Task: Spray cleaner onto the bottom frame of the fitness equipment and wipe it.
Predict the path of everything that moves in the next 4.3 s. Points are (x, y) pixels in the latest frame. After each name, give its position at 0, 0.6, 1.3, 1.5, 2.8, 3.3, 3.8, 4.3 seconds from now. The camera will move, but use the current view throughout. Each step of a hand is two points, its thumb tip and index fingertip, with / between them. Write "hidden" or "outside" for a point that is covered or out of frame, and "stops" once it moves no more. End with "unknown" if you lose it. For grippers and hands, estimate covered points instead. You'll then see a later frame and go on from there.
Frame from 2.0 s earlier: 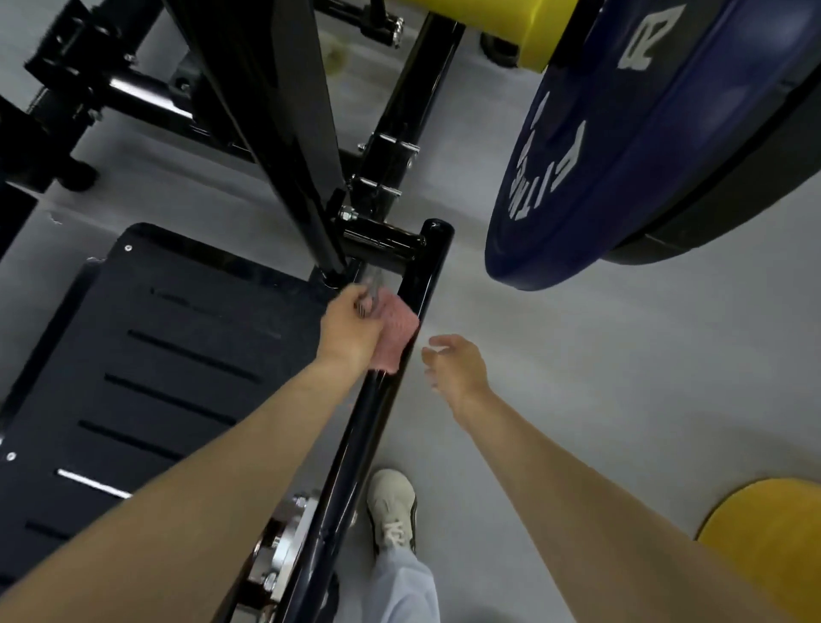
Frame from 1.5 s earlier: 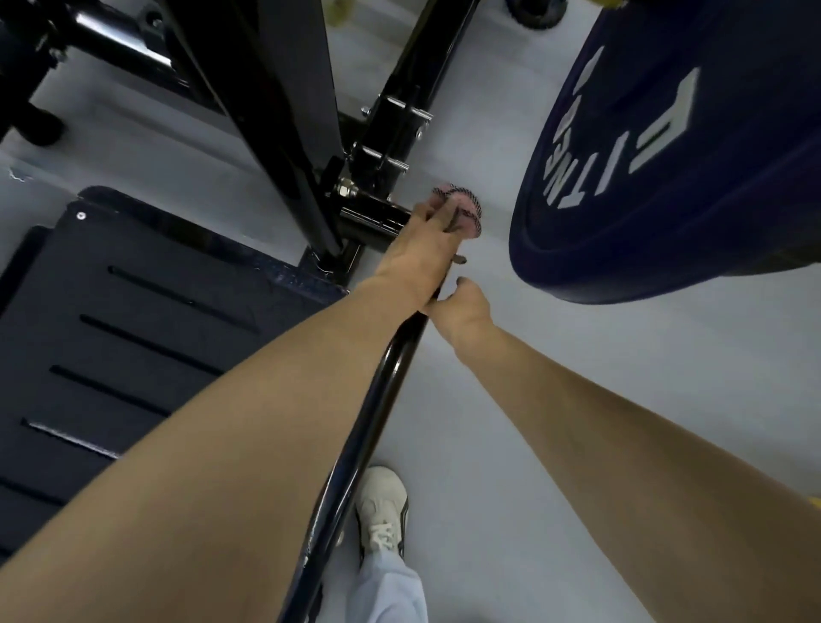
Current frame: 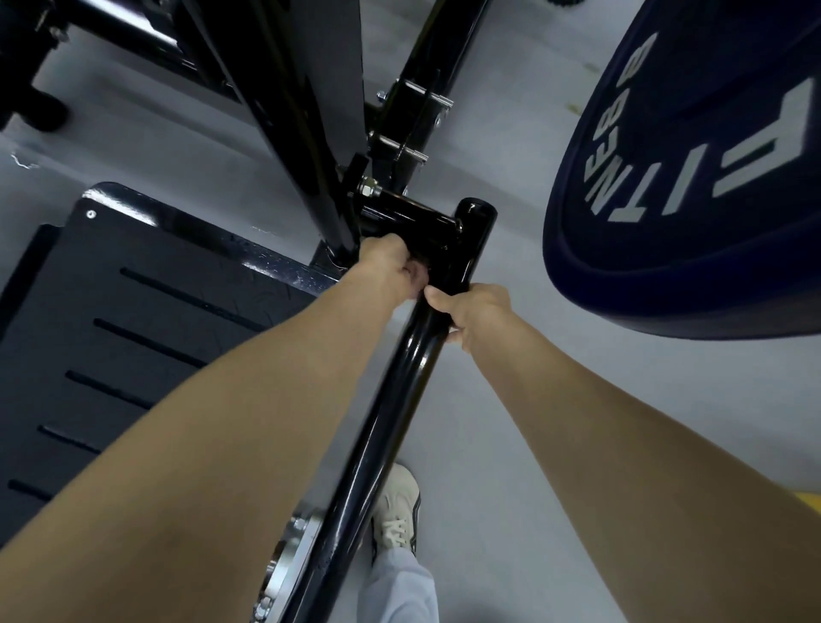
pink cleaning cloth: (416, 275) (388, 219) (461, 184) (500, 252) hidden (477, 269) (419, 450) (384, 464)
left hand: (399, 262)/(408, 242) (405, 237)/(396, 209) (470, 217)/(495, 201) (474, 291)/(507, 286) unknown
right hand: (411, 291)/(434, 303) (422, 295)/(438, 301) (438, 302)/(446, 301) (440, 319)/(453, 313) (489, 368)/(478, 362) (459, 383)/(445, 376) (456, 395)/(443, 386) (476, 421)/(432, 429)

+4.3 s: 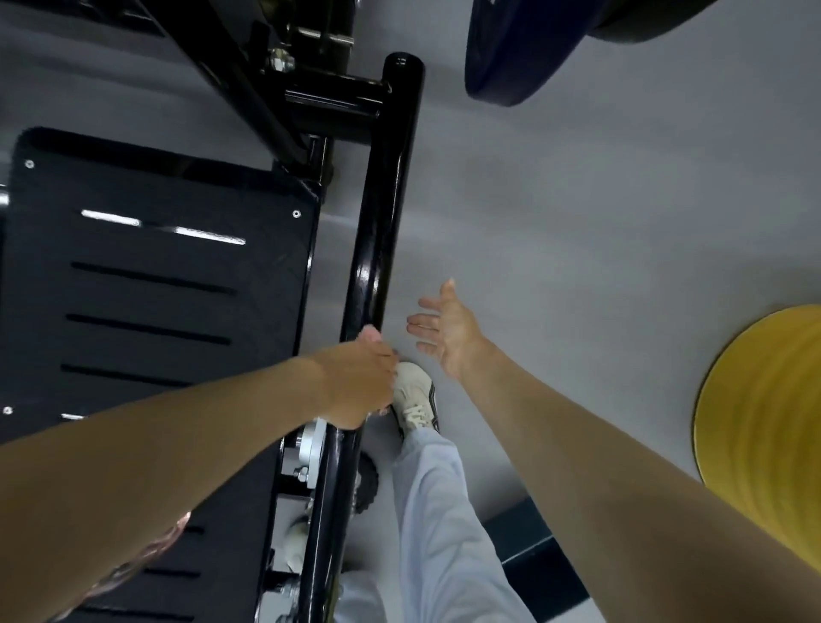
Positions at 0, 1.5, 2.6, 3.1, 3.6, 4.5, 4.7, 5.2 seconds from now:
pink cleaning cloth: (371, 337) (367, 114) (335, 346) (330, 514) (356, 477) (386, 479) (361, 540) (363, 520)
left hand: (360, 393)/(360, 393) (362, 108)/(379, 142) (347, 359)/(330, 321) (302, 564)/(349, 525) (339, 543)/(354, 509) (370, 476)/(363, 473) (351, 530)/(352, 529) (347, 578)/(365, 533)
right hand: (447, 281)/(413, 304) (371, 241)/(370, 239) (368, 264)/(381, 258) (373, 401)/(368, 388) (353, 551)/(340, 536) (344, 569)/(326, 531) (346, 558)/(335, 545) (375, 531)/(364, 522)

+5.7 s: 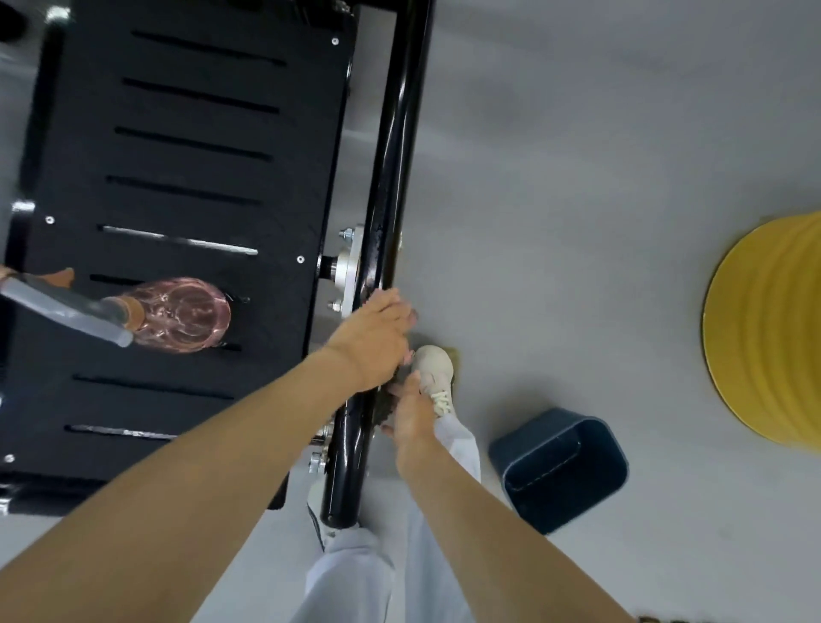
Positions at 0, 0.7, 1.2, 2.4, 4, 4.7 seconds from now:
pink cleaning cloth: (405, 319) (404, 337) (403, 352) (364, 500) (295, 517) (317, 501)
left hand: (393, 355)/(400, 337) (383, 463)/(392, 446) (359, 375)/(376, 321) (335, 531)/(319, 489) (309, 507)/(317, 523) (368, 494)/(368, 484)
right hand: (411, 370)/(375, 382) (425, 466)/(378, 474) (420, 442)/(385, 453) (391, 427)/(375, 450) (420, 428)/(403, 445) (453, 410)/(433, 432)

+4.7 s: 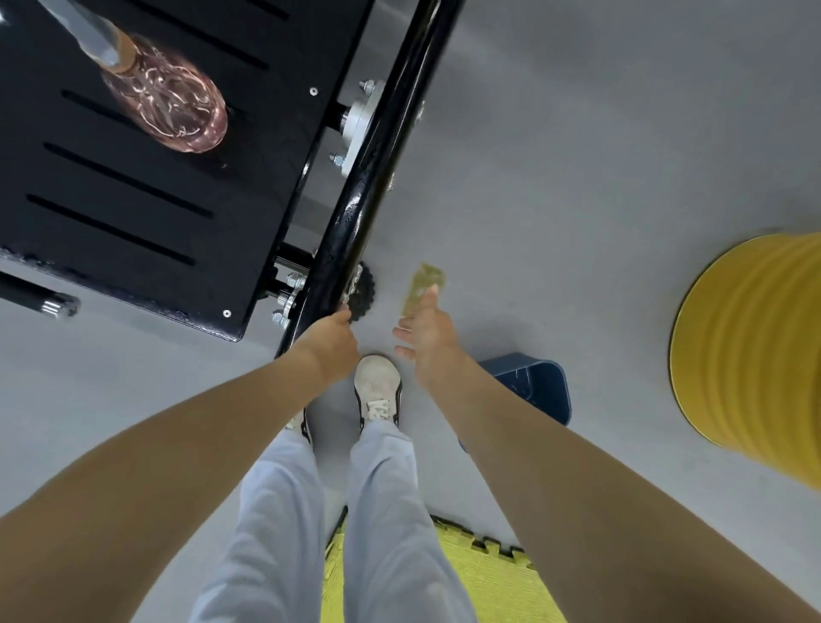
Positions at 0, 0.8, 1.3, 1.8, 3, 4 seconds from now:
pink cleaning cloth: (280, 307) (317, 276) (279, 225) (286, 234) outside hidden
pink translucent spray bottle: (167, 96) (167, 96) (167, 96) (160, 73) outside hidden
left hand: (327, 354)/(329, 348) (313, 269)/(307, 272) (78, 6)/(71, 61) (61, 4)/outside unknown
right hand: (431, 286)/(404, 311) (382, 245)/(339, 267) (286, 225)/(279, 200) (306, 164)/(263, 206) outside unknown

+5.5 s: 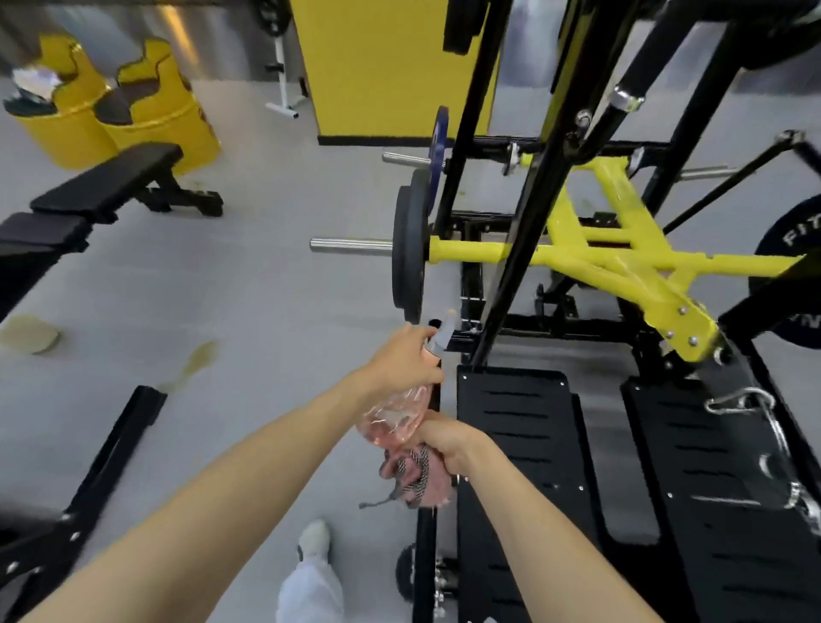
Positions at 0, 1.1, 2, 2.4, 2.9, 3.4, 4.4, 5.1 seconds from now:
pink cleaning cloth: (418, 477) (387, 408) (377, 431) (365, 455) (344, 513) (341, 580) outside outside
pink translucent spray bottle: (396, 409) (403, 354) (400, 355) (364, 393) (354, 444) (352, 512) (500, 598) (496, 589)
left hand: (439, 374)/(442, 341) (434, 342)/(439, 336) (423, 346)/(427, 343) (390, 395)/(395, 396) (380, 458)/(387, 458) (380, 529)/(399, 535) (509, 617)/(531, 591) (400, 613)/outside
right hand: (394, 444)/(380, 435) (397, 384)/(422, 385) (389, 414)/(405, 422) (382, 438)/(399, 447) (365, 496)/(380, 505) (368, 577)/(378, 583) outside outside

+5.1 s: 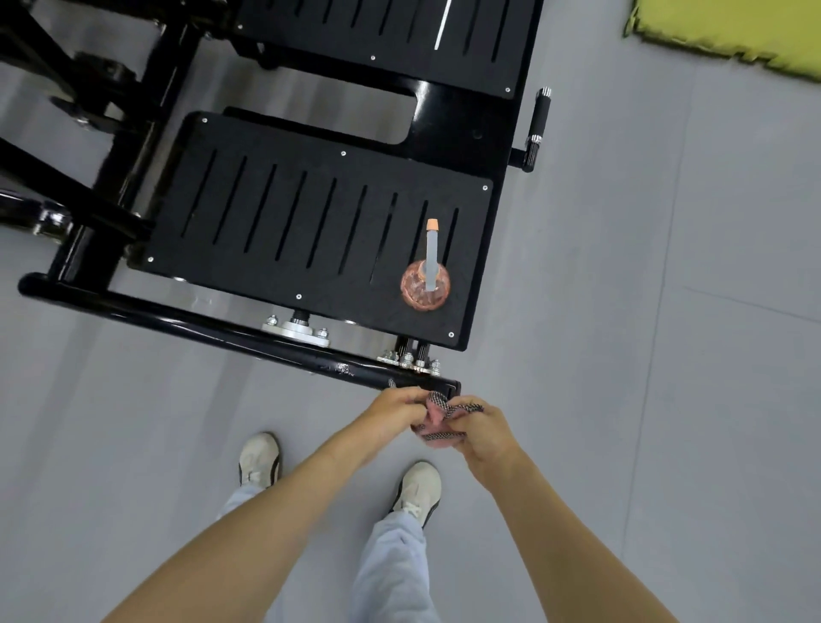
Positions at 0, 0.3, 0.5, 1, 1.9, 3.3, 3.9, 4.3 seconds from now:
pink cleaning cloth: (440, 420) (436, 434) (440, 424) (389, 390) hidden hidden hidden hidden
left hand: (427, 419)/(445, 403) (451, 437)/(459, 408) (448, 434)/(455, 428) (381, 377)/(361, 392) unknown
right hand: (447, 435)/(445, 409) (442, 441)/(452, 419) (450, 444)/(448, 415) (418, 411)/(406, 383) unknown

